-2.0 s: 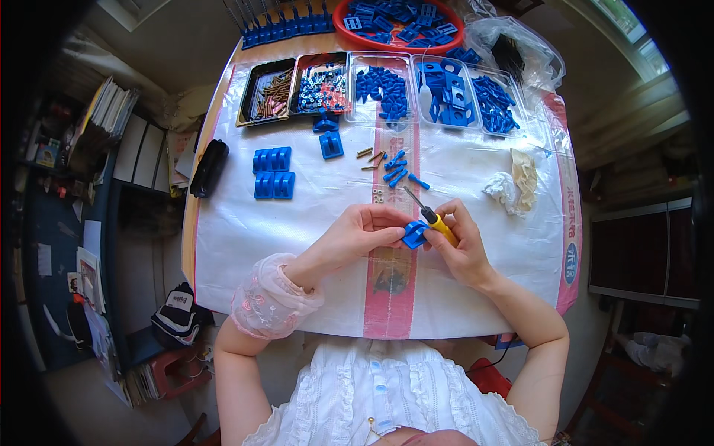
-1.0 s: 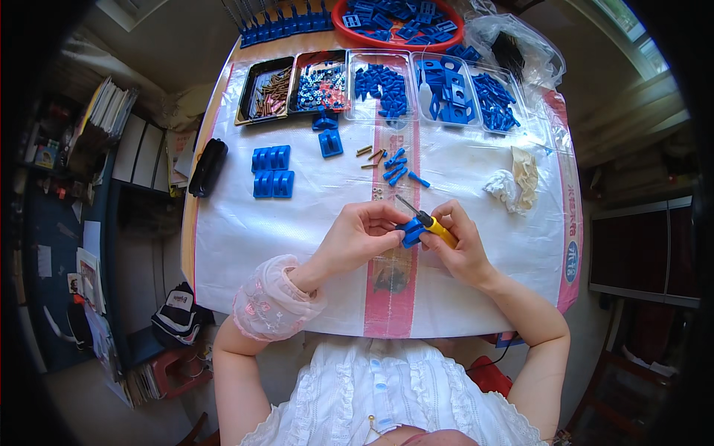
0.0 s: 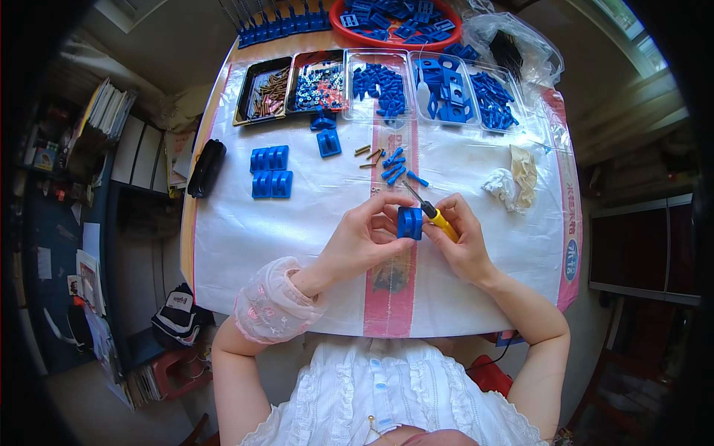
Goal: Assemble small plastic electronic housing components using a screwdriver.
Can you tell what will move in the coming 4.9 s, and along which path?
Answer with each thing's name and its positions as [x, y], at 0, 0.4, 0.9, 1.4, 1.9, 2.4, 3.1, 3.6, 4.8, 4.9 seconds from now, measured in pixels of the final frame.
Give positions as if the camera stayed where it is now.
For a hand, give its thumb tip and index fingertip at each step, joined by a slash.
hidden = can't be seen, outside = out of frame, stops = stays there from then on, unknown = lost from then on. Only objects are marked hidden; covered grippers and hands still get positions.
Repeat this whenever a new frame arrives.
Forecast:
yellow-handled screwdriver: [435, 216] [434, 218] [433, 218] [432, 220] [433, 223] [440, 206] [473, 180] stops
blue plastic housing base: [409, 223] [410, 223] [409, 224] [408, 224] [401, 222] [384, 203] [391, 200] [389, 198] [398, 216] [398, 217]
small blue plastic peg: [417, 178] [417, 178] [417, 178] [417, 178] [417, 178] [417, 178] [417, 178] [417, 178] [436, 201] [435, 203]
left hand: [410, 246]/[413, 204] [410, 246]/[411, 206] [411, 248]/[412, 209] [410, 247]/[411, 209] [404, 243]/[409, 207] [396, 226]/[392, 187] [386, 202]/[393, 183] [389, 210]/[392, 181] [402, 235]/[408, 205] [402, 234]/[409, 204]
right hand: [425, 227]/[436, 215] [425, 228]/[435, 217] [425, 229]/[435, 216] [422, 231]/[434, 217] [425, 231]/[433, 218] [437, 215]/[448, 206] [476, 188]/[483, 178] [422, 221]/[419, 186] [440, 211]/[445, 200] [439, 209]/[441, 189]

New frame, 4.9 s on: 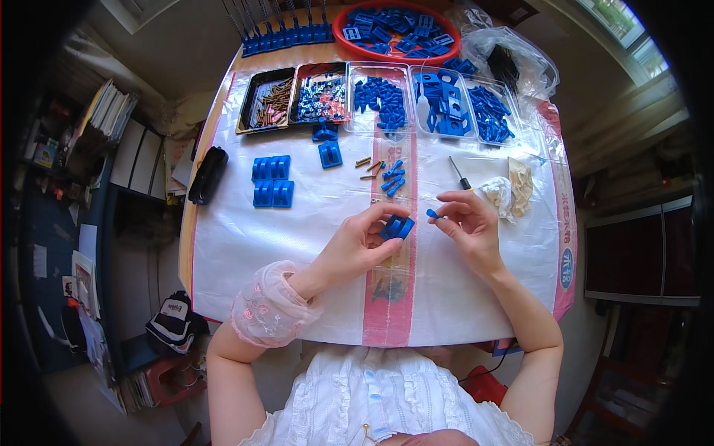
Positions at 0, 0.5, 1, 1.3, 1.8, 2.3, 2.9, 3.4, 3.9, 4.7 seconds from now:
blue plastic housing base: [397, 227] [396, 226] [406, 236] [412, 244] [412, 250] [411, 252] [410, 252] [413, 249] [412, 252] [415, 260]
small blue plastic peg: [434, 214] [449, 217] [434, 225] [430, 231] [420, 240] [415, 243] [415, 244] [423, 233] [423, 235] [428, 241]
left hand: [401, 245]/[408, 215] [397, 240]/[403, 214] [402, 249]/[415, 225] [408, 255]/[423, 230] [406, 258]/[422, 237] [407, 261]/[423, 240] [408, 268]/[423, 240] [410, 252]/[425, 240] [410, 253]/[424, 247] [410, 262]/[427, 253]
right hand: [437, 221]/[439, 201] [449, 218]/[445, 200] [437, 226]/[442, 215] [429, 236]/[435, 224] [424, 244]/[430, 237] [419, 250]/[429, 245] [421, 247]/[427, 241] [423, 237]/[426, 226] [422, 239]/[427, 229] [425, 246]/[433, 235]

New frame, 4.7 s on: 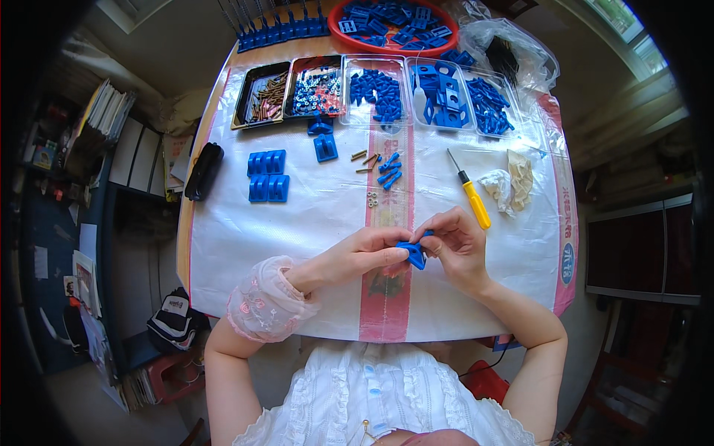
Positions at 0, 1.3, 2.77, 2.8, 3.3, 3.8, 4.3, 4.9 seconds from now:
blue plastic housing base: [412, 254] [355, 175] [368, 177] [371, 178] [385, 188] [390, 194] [390, 195] [404, 195]
small blue plastic peg: [425, 235] [346, 156] [354, 160] [357, 161] [380, 177] hidden hidden hidden
brass screw: [364, 171] hidden [396, 178] [396, 184] [394, 198] [396, 204] hidden hidden
left hand: [407, 256]/[424, 247] [349, 182]/[358, 165] [349, 182]/[363, 165] [354, 184]/[366, 166] [382, 202]/[379, 175] [389, 211]/[388, 184] [390, 212]/[391, 184] [378, 202]/[379, 183]
right hand: [422, 240]/[430, 229] [444, 210]/[447, 194] [407, 183]/[410, 178] [409, 192]/[412, 187] [407, 205]/[412, 203] [406, 209]/[411, 205] [402, 206]/[411, 192] [412, 207]/[407, 180]

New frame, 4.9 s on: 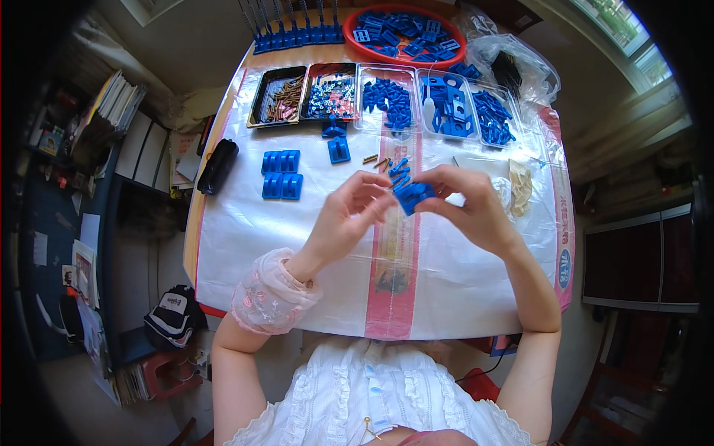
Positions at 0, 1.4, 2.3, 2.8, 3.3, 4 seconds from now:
blue plastic housing base: [414, 196] [410, 236] [413, 231] [411, 225] [412, 222] [388, 184]
small blue plastic peg: hidden hidden [418, 226] [414, 214] [415, 211] [377, 171]
left hand: [389, 203]/[390, 184] [402, 227]/[408, 221] [404, 228]/[413, 217] [403, 216]/[408, 211] [403, 213]/[408, 208] [373, 183]/[377, 178]
right hand: [421, 207]/[417, 182] [411, 247]/[416, 224] [413, 241]/[418, 219] [416, 235]/[424, 220] [418, 233]/[426, 218] [472, 203]/[481, 197]

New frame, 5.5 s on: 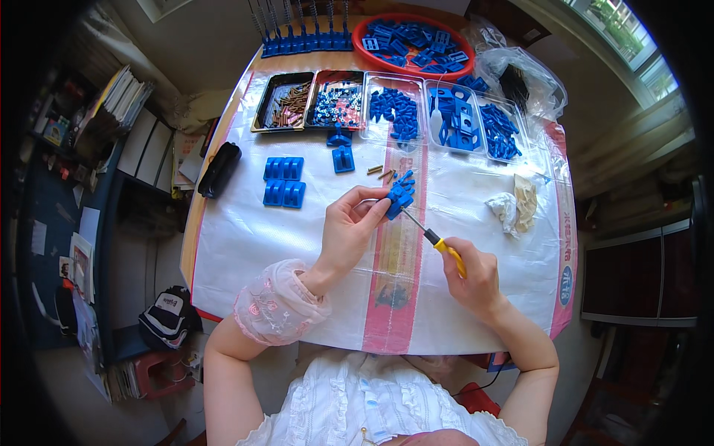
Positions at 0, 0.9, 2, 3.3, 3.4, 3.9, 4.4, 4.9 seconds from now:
yellow-handled screwdriver: [440, 244] [436, 237] [434, 237] [432, 237] [432, 237] [433, 230] stops
right hand: [440, 257]/[448, 241] [437, 253]/[447, 236] [443, 250]/[447, 241] [434, 257]/[452, 236] [434, 257]/[452, 240] [440, 247]/[445, 224] [443, 247]/[455, 232] [446, 245]/[451, 225]

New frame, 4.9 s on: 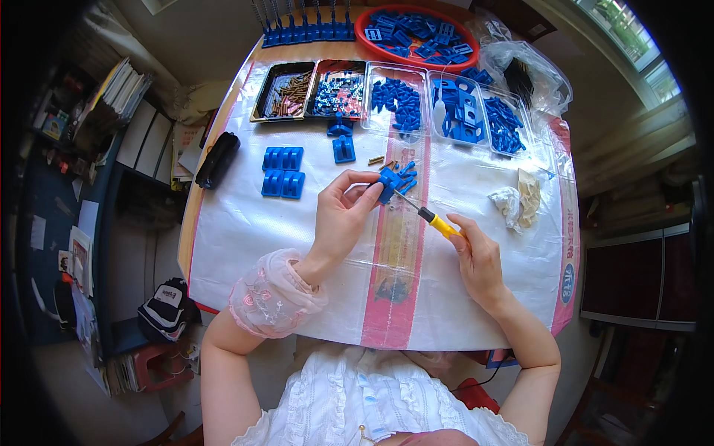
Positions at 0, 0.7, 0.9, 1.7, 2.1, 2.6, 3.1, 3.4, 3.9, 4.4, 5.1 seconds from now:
right hand: [448, 238]/[454, 218] [449, 239]/[456, 233] [443, 245]/[454, 230] [445, 243]/[454, 220] [445, 243]/[459, 231] [444, 242]/[454, 229] [442, 245]/[457, 238] [449, 240]/[457, 228] stops

